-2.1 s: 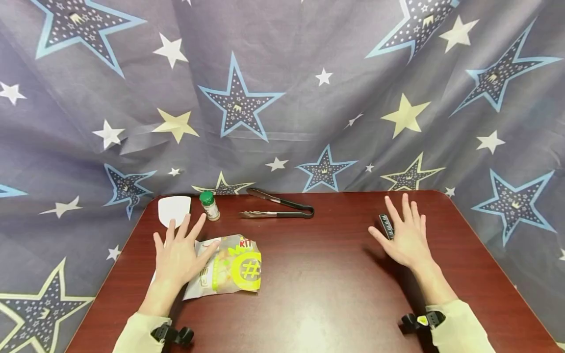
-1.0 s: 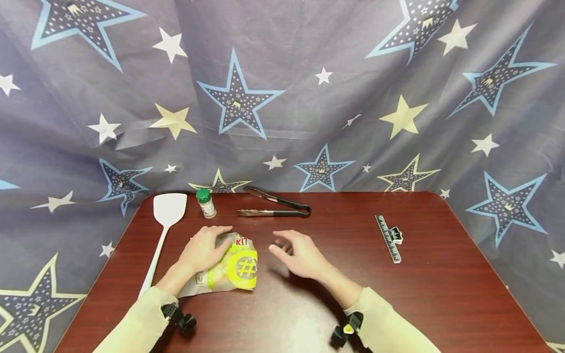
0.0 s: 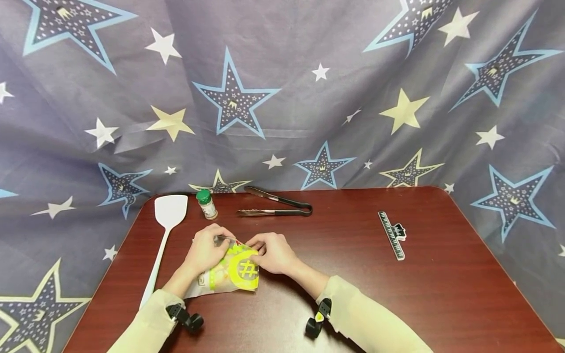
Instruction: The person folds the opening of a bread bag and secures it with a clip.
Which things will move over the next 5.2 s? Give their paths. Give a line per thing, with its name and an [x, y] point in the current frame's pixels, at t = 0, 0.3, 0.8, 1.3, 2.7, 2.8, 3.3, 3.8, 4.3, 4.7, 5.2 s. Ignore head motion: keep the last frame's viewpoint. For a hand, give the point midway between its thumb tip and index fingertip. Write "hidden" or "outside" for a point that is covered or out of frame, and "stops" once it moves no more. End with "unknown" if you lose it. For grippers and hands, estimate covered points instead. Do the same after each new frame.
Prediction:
right hand: [243, 251] [243, 253] [243, 255] [241, 254] [243, 252] [244, 251] [244, 252] [249, 249] [295, 227] [334, 216] [361, 209]

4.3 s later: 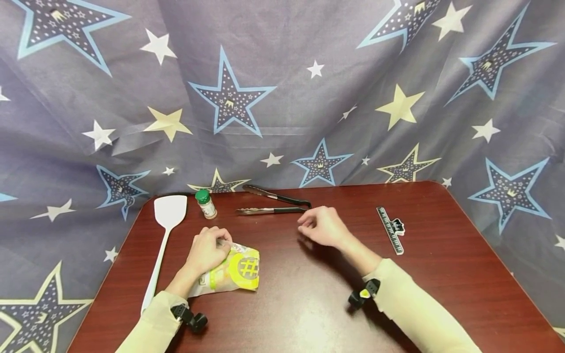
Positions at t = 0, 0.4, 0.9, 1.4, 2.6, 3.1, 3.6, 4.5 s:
piano-key patterned bag clip: [392, 229] [392, 229] [392, 229] [392, 229] [390, 230] [391, 228] [378, 218] [352, 216]
right hand: [294, 225] [332, 213] [359, 205] [381, 206] [390, 224] [386, 219] [373, 206] [341, 207]

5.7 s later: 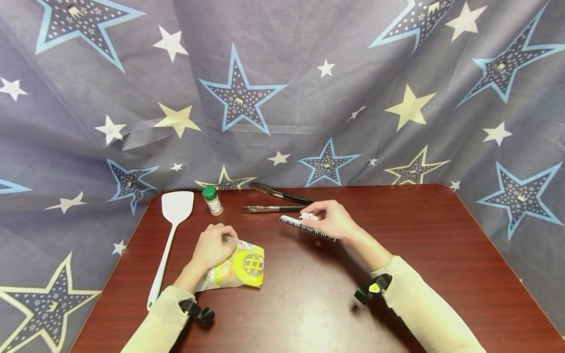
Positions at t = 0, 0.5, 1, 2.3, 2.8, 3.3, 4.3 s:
piano-key patterned bag clip: [308, 227] [297, 234] [289, 243] [280, 256] stops
left hand: [231, 241] [232, 241] [231, 241] [232, 241] [231, 240] [230, 239] [228, 261]
right hand: [296, 218] [285, 225] [278, 236] [270, 243] stops

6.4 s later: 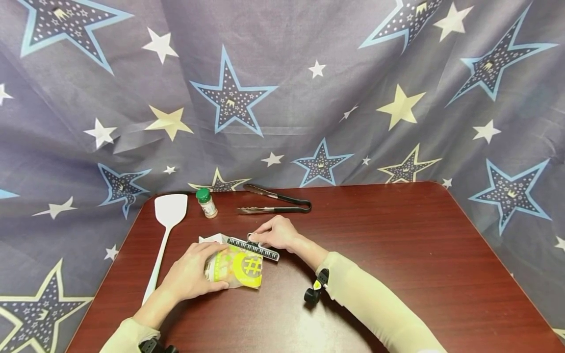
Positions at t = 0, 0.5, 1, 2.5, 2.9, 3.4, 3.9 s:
piano-key patterned bag clip: [253, 247] [250, 246] [248, 246] [241, 243] stops
right hand: [246, 237] [243, 236] [241, 235] [235, 233] stops

